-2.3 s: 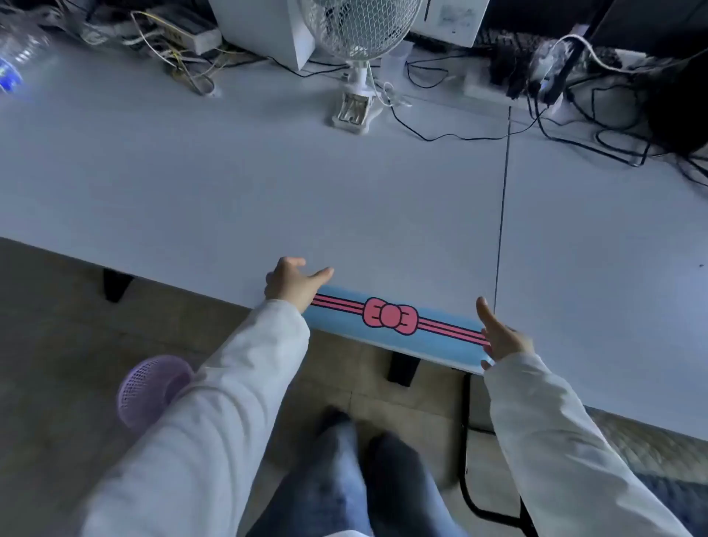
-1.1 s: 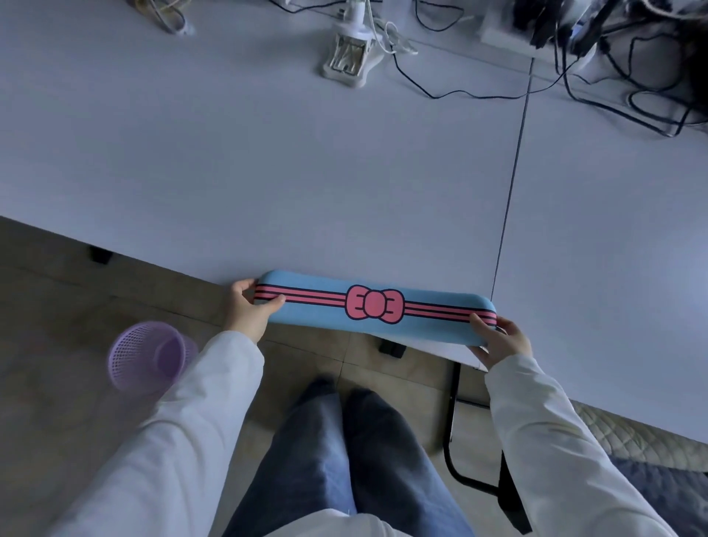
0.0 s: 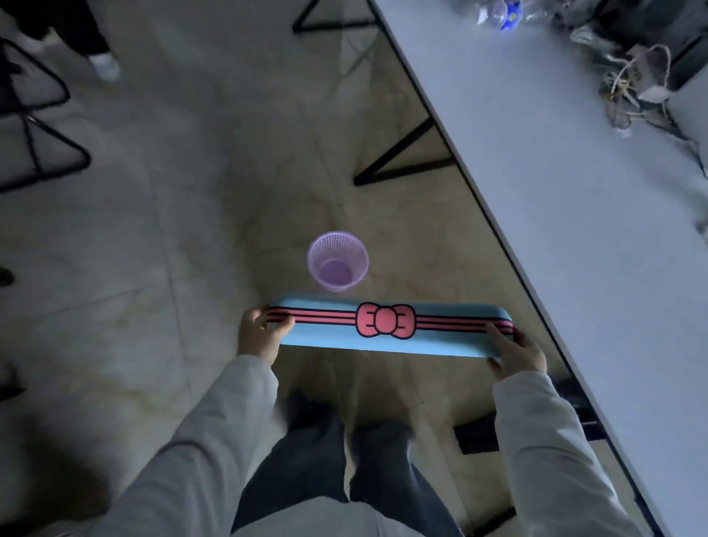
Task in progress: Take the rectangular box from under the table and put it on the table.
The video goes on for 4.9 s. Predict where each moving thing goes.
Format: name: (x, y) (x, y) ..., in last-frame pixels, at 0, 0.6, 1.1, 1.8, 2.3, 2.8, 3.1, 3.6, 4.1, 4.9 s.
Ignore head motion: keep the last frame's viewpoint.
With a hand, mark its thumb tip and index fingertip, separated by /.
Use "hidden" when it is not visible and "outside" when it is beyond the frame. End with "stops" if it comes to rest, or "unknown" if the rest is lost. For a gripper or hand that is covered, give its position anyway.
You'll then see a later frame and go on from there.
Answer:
long blue pad with pink bow: (386, 326) (239, 266) (227, 159) (179, 52) (158, 10) outside outside outside outside outside
left hand: (291, 317)/(280, 308) (139, 296)/(123, 295) (135, 177)/(118, 182) (92, 48)/(82, 55) outside/(68, 8) outside outside outside outside outside
right hand: (486, 323)/(495, 322) (327, 227)/(341, 224) (304, 125)/(317, 130) (253, 33)/(269, 46) outside/(252, 8) outside outside outside outside outside

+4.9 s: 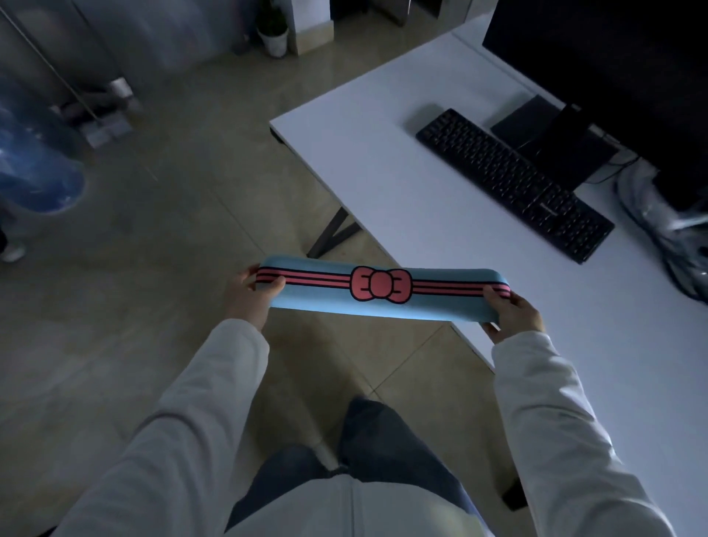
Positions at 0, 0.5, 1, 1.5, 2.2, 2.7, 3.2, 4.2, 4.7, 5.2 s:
long blue pad with pink bow: (382, 289) (441, 251) (449, 245) (446, 245) (447, 247) (444, 251) (452, 248) (458, 236) stops
left hand: (284, 278)/(266, 266) (373, 203)/(358, 192) (418, 178)/(415, 166) (421, 178)/(419, 165) (431, 168)/(427, 159) (420, 188)/(408, 176) (412, 186)/(404, 177) (404, 174)/(393, 167) (461, 218)/(473, 210) (442, 200)/(453, 192)
right hand: (484, 287)/(491, 286) (528, 289)/(530, 296) (497, 311)/(491, 316) (491, 308)/(491, 327) (497, 325)/(505, 347) (484, 318)/(486, 345) (509, 303)/(519, 321) (535, 273)/(552, 286) (473, 224)/(483, 217) (492, 247)/(508, 234)

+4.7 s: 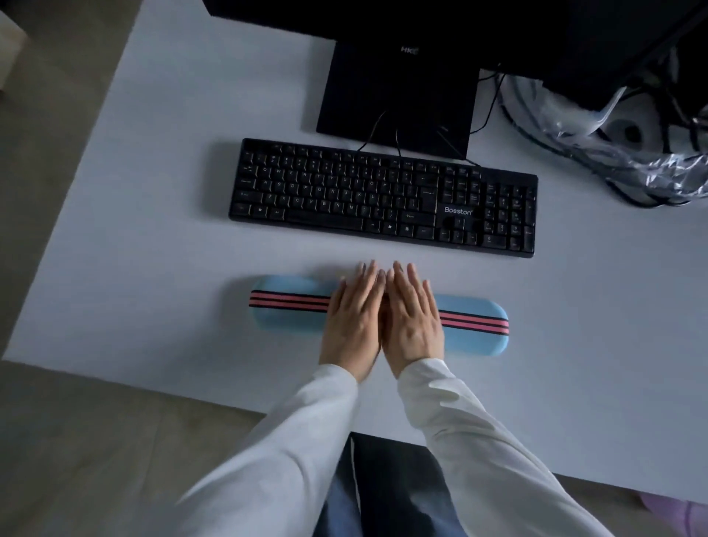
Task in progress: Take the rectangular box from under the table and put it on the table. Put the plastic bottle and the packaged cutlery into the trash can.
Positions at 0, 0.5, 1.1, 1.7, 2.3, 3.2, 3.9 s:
left hand: (372, 306)/(377, 277) (333, 298)/(337, 268) (237, 298)/(219, 275) (474, 415)/(473, 390) outside outside outside
right hand: (391, 303)/(393, 275) (430, 313)/(435, 275) (532, 356)/(557, 329) outside/(666, 515) outside outside outside

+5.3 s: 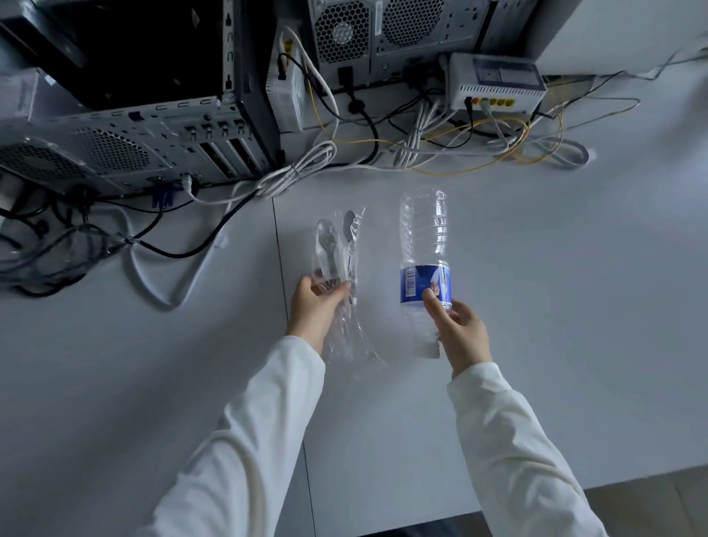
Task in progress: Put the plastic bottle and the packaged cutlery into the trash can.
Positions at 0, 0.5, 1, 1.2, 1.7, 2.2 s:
clear plastic bottle with blue label: (425, 269) (442, 372) outside outside outside outside
cutlery in clear plastic wrappers: (342, 282) (356, 362) (472, 513) outside outside (512, 517)
left hand: (348, 282)/(335, 276) (362, 358)/(353, 339) (487, 511)/(484, 476) outside/(564, 535) outside (527, 524)/(508, 494)
right hand: (427, 292)/(427, 297) (437, 394)/(423, 404) outside outside outside outside

